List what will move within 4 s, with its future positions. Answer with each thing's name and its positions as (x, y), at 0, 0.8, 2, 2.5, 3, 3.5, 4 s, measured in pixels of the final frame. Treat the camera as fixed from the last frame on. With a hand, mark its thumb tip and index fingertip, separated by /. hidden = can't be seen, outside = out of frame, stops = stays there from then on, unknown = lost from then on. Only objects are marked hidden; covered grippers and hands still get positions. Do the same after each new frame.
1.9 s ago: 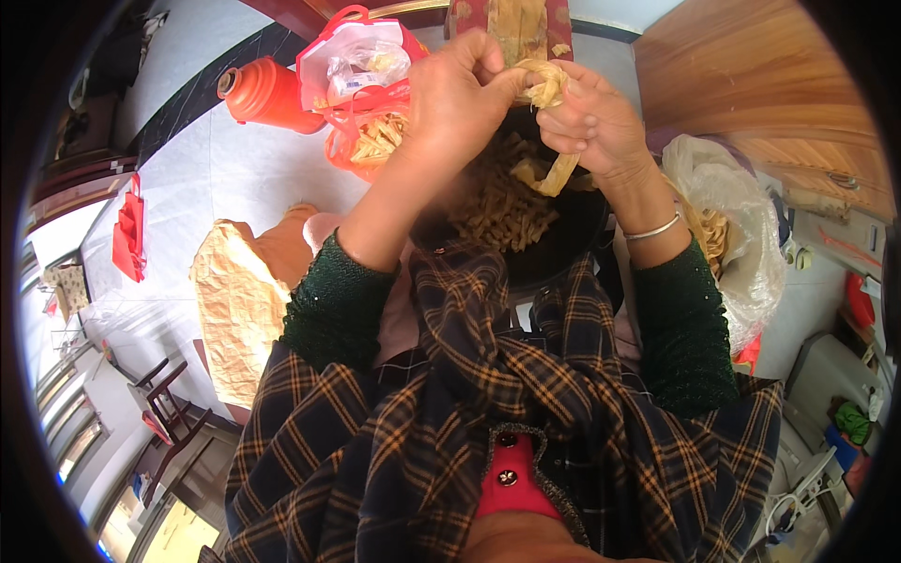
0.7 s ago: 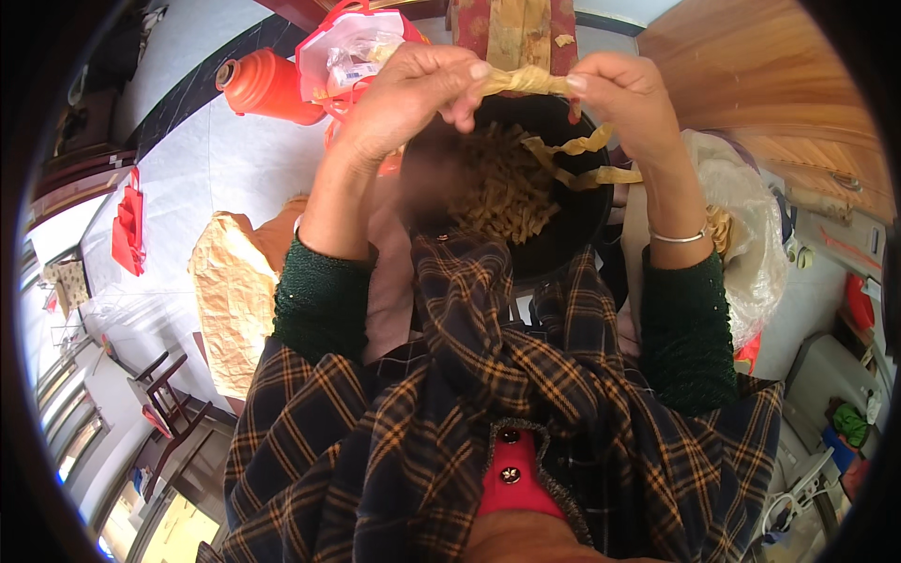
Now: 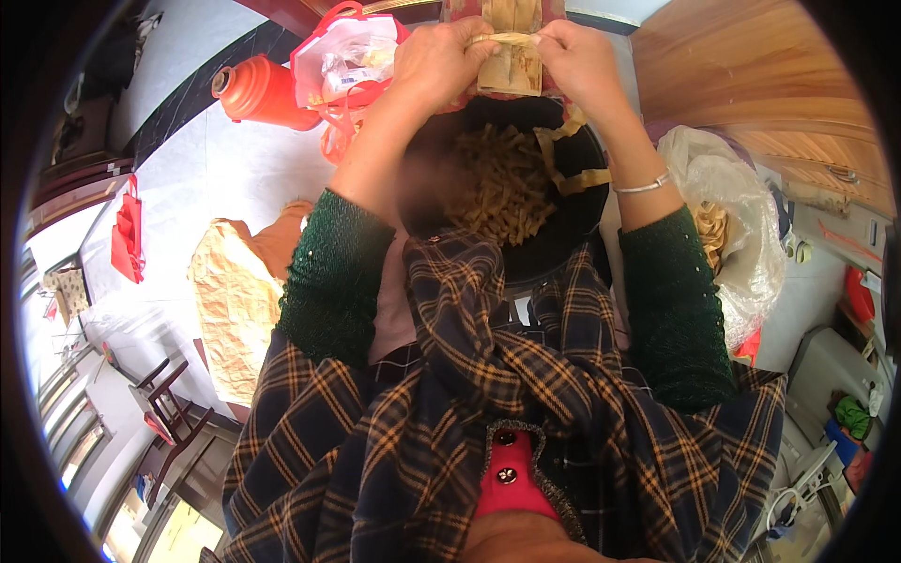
long yellow tofu skin strip: (524, 39) (472, 66) (527, 73) (528, 62) (529, 95) (544, 53) (460, 81)
left hand: (497, 47)/(488, 38) (337, 7)/outside (495, 72)/(492, 64) (474, 54)/(452, 100) (504, 118)/(498, 108) (492, 44)/(476, 36) outside/(399, 9)
right hand: (538, 40)/(541, 52) (507, 69)/(487, 94) (546, 74)/(526, 69) (557, 71)/(546, 78) (539, 87)/(545, 99) (538, 37)/(549, 42) (476, 72)/(467, 102)

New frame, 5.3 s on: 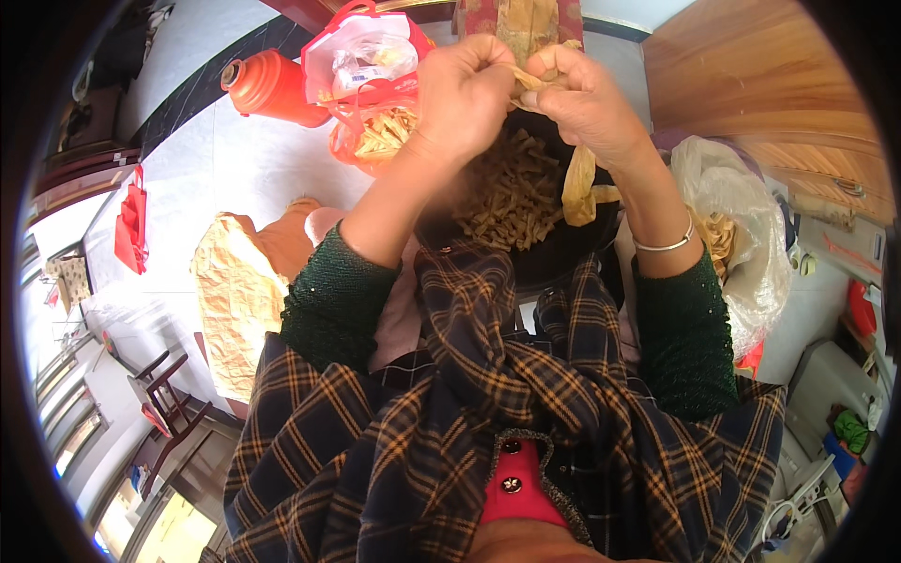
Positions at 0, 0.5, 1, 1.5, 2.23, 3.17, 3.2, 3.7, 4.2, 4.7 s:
long yellow tofu skin strip: (532, 84) (528, 79) (548, 89) (551, 107) (539, 161) (535, 78) (533, 82) (513, 83) (523, 69) (539, 79)
left hand: (498, 72)/(508, 75) (512, 74)/(503, 74) (495, 70)/(492, 106) (525, 123)/(507, 114) (523, 54)/(536, 65) (499, 88)/(516, 71) (502, 85)/(514, 71) (493, 65)/(494, 70) (515, 73)/(501, 71) (470, 52)/(450, 93)
right hand: (521, 94)/(520, 89) (553, 73)/(532, 76) (581, 83)/(573, 96) (568, 91)/(579, 106) (522, 60)/(505, 77) (534, 63)/(529, 98) (534, 65)/(533, 100) (524, 84)/(514, 84) (539, 60)/(519, 61) (577, 66)/(560, 80)

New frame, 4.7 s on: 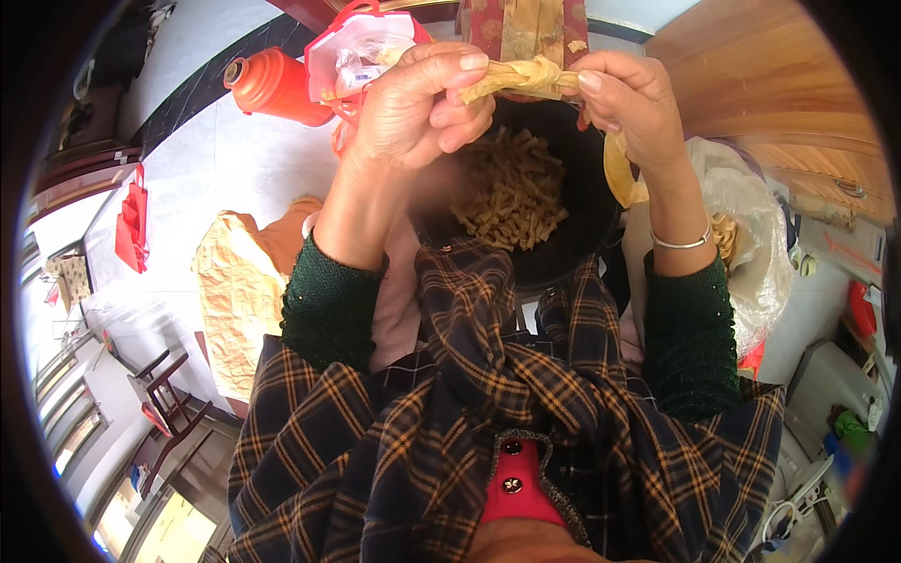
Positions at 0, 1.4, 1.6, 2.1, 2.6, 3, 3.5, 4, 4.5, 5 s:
long yellow tofu skin strip: (546, 79) (566, 156) (478, 77) (539, 58) (537, 110) (543, 81) (546, 90) (547, 86) (550, 31) (572, 144)
left hand: (478, 51)/(457, 91) (468, 16)/(516, 41) outside/(367, 1) (536, 66)/(552, 51) (506, 78)/(517, 84) (504, 67)/(500, 71) (537, 76)/(515, 101) (518, 74)/(505, 55) (520, 43)/(510, 30) (540, 48)/(534, 68)
right hand: (584, 66)/(566, 80) (516, 57)/(506, 86) (507, 77)/(497, 108) (520, 76)/(523, 79) (535, 85)/(532, 103) (557, 83)/(537, 82) (565, 75)/(543, 72) (564, 81)/(564, 92) (577, 30)/(579, 43) (531, 45)/(513, 62)

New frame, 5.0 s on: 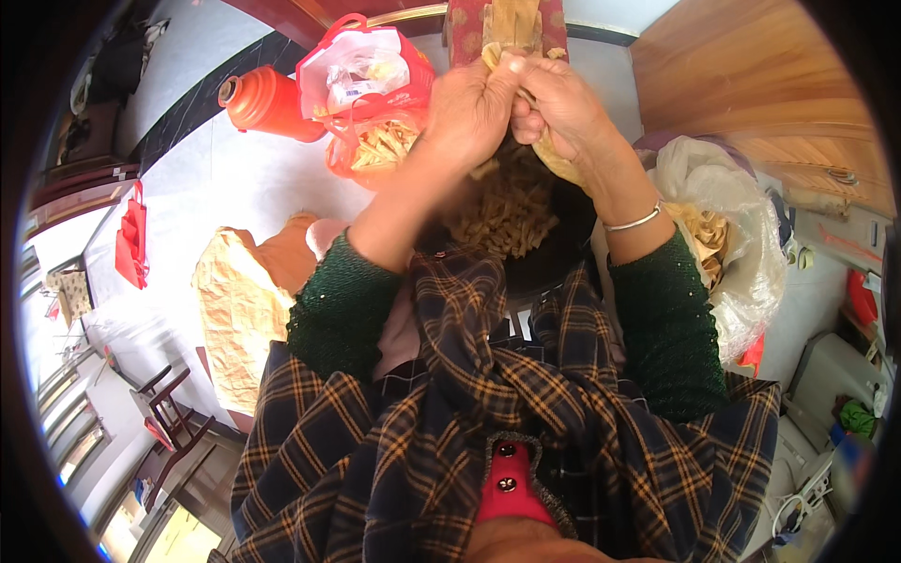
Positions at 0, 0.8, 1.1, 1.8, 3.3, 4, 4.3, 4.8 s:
long yellow tofu skin strip: (552, 155) (508, 79) (527, 100) (527, 91) (522, 55) (658, 194) (633, 186) (527, 96)
left hand: (516, 63)/(513, 83) (523, 83)/(537, 50) (507, 92)/(514, 86) (488, 83)/(488, 84) (498, 63)/(486, 54) (431, 40)/(496, 62) (195, 88)/(206, 121) (457, 75)/(501, 51)
right hand: (507, 61)/(490, 78) (503, 97)/(507, 78) (530, 77)/(532, 113) (545, 98)/(530, 92) (540, 54)/(543, 69) (473, 77)/(456, 79) (454, 197)/(467, 189) (486, 108)/(485, 74)

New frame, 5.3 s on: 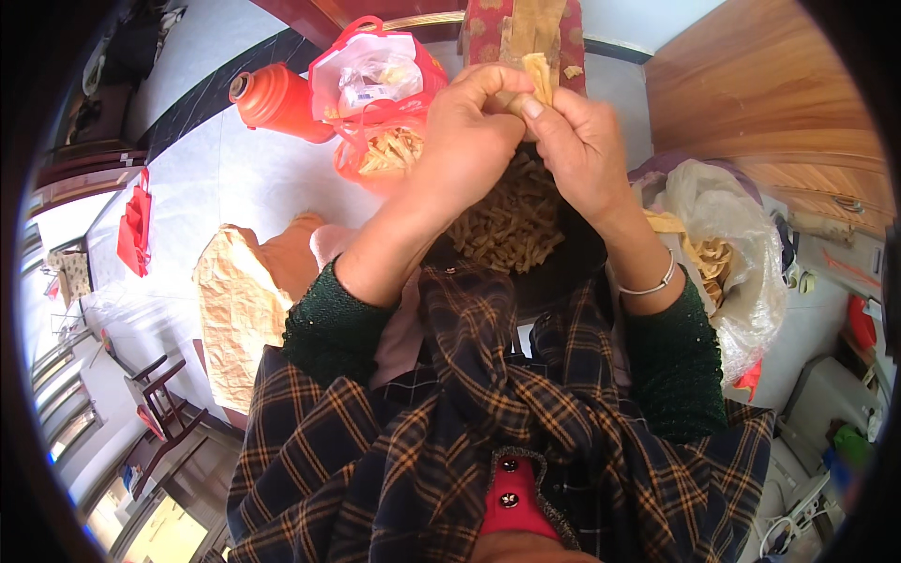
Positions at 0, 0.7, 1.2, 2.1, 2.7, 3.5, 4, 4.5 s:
long yellow tofu skin strip: (538, 82) (532, 118) (535, 103) (548, 128) (538, 89) (506, 83) (545, 102) (542, 118)
left hand: (509, 123)/(536, 94) (510, 107)/(512, 107) (533, 117)/(518, 118) (511, 118)/(497, 129) (518, 96)/(503, 91) (479, 38)/(528, 64) (507, 84)/(523, 45) (495, 97)/(516, 83)
right hand: (527, 105)/(528, 118) (541, 117)/(536, 119) (546, 95)/(530, 113) (575, 121)/(578, 137) (569, 89)/(569, 102) (521, 78)/(505, 103) (540, 104)/(526, 101) (545, 98)/(551, 132)

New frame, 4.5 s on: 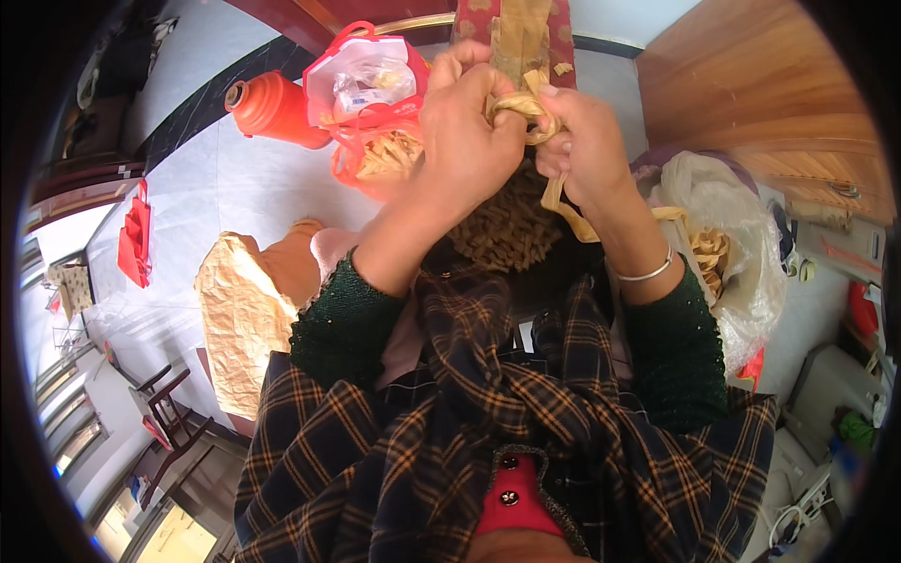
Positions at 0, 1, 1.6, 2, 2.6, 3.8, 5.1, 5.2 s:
long yellow tofu skin strip: (535, 115) (540, 101) (529, 110) (522, 129) (535, 78) (468, 122) (517, 127) (523, 119)
left hand: (488, 97)/(508, 82) (526, 108)/(511, 112) (475, 95)/(461, 127) (525, 131)/(522, 98) (511, 85)/(502, 72) (351, 38)/(377, 61) (489, 102)/(497, 102) (496, 102)/(497, 99)
right hand: (536, 96)/(544, 129) (552, 103)/(536, 103) (562, 119)/(551, 125) (537, 123)/(544, 147) (553, 75)/(558, 93) (485, 125)/(472, 149) (532, 125)/(515, 129) (543, 117)/(521, 123)

